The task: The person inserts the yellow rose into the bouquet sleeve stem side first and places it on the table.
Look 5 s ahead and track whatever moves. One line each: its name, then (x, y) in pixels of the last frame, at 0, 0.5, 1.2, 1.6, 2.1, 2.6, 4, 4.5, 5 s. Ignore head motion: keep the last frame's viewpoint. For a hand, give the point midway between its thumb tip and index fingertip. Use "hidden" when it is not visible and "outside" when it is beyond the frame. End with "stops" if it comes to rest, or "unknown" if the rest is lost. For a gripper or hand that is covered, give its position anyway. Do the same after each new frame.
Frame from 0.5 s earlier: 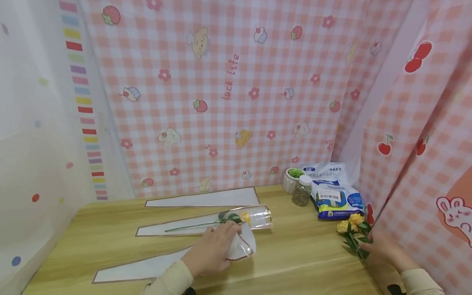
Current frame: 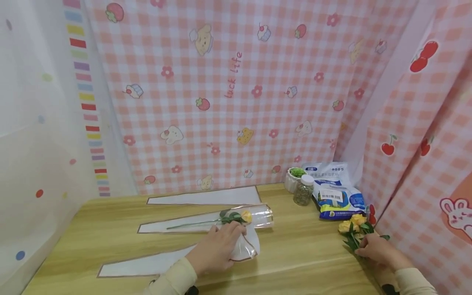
yellow rose: hidden hidden (350, 220) (351, 207) (344, 205) (342, 198) (297, 209) (286, 223) (275, 230)

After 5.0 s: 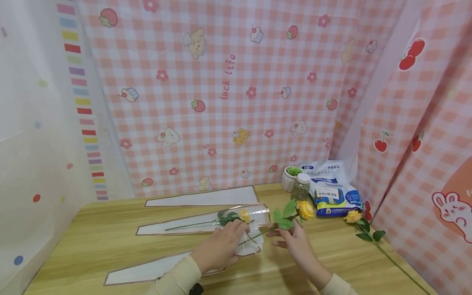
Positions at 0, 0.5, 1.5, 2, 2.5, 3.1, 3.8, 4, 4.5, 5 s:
yellow rose: (271, 229) (262, 233) (257, 234) (256, 235) (254, 241) (248, 242) (241, 239) (238, 240) (236, 239) (233, 243)
white and clear bouquet sleeve: (184, 261) (184, 261) (181, 260) (178, 262) (178, 263) (181, 260) (185, 252) stops
right hand: (273, 217) (268, 224) (269, 249) (298, 221) (289, 225) (283, 225) (267, 226) (264, 226) (265, 222) (264, 219)

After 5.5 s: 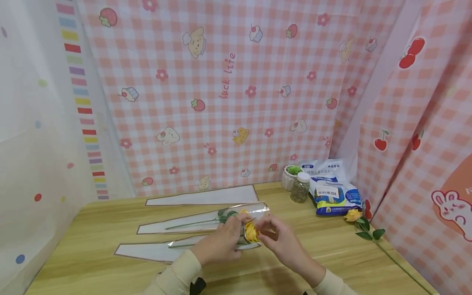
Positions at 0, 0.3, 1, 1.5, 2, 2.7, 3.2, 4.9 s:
yellow rose: (220, 240) (209, 243) (213, 245) (220, 244) (215, 246) stops
white and clear bouquet sleeve: (184, 248) (185, 247) (188, 250) (194, 250) stops
left hand: (244, 230) (245, 229) (242, 233) (217, 242) (202, 246) (202, 247) (202, 248) (199, 249)
right hand: (255, 227) (248, 229) (256, 223) (263, 223) (258, 228) (283, 215) (312, 211) unknown

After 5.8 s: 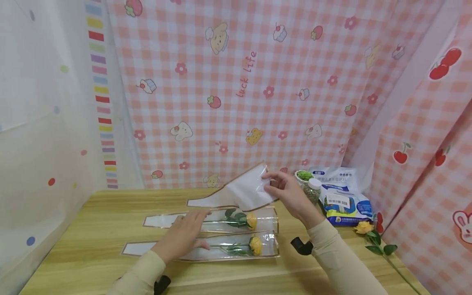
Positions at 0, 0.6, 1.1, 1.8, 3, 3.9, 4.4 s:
white and clear bouquet sleeve: (235, 193) (238, 220) (213, 247) (206, 247) (186, 256) (185, 257) (182, 258)
bouquet sleeve containing a yellow rose: (214, 221) (214, 221) (214, 221) (214, 221) (214, 220) (210, 194) (214, 191)
left hand: (212, 225) (215, 221) (183, 236) (209, 236) (237, 245) (239, 256) (235, 255)
right hand: (260, 182) (278, 195) (275, 212) (261, 225) (258, 212) (248, 187) (251, 221)

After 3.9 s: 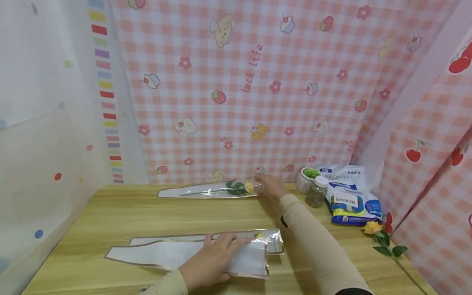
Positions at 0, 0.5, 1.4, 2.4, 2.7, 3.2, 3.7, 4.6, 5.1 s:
white and clear bouquet sleeve: (204, 238) (204, 238) (210, 207) stops
left hand: (242, 254) (238, 253) (238, 251) (247, 242) stops
right hand: (253, 184) (255, 219) (253, 195) (250, 232) (248, 235) (255, 235) (294, 219) unknown

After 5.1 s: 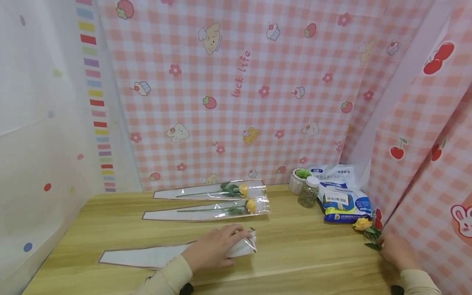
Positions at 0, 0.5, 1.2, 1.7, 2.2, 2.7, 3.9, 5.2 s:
yellow rose: hidden hidden (381, 226) (373, 208) (368, 200) (353, 198) (303, 204) (285, 212)
left hand: (243, 244) (244, 245) (245, 245) (245, 245) (246, 245) (247, 244) (250, 240) (250, 232)

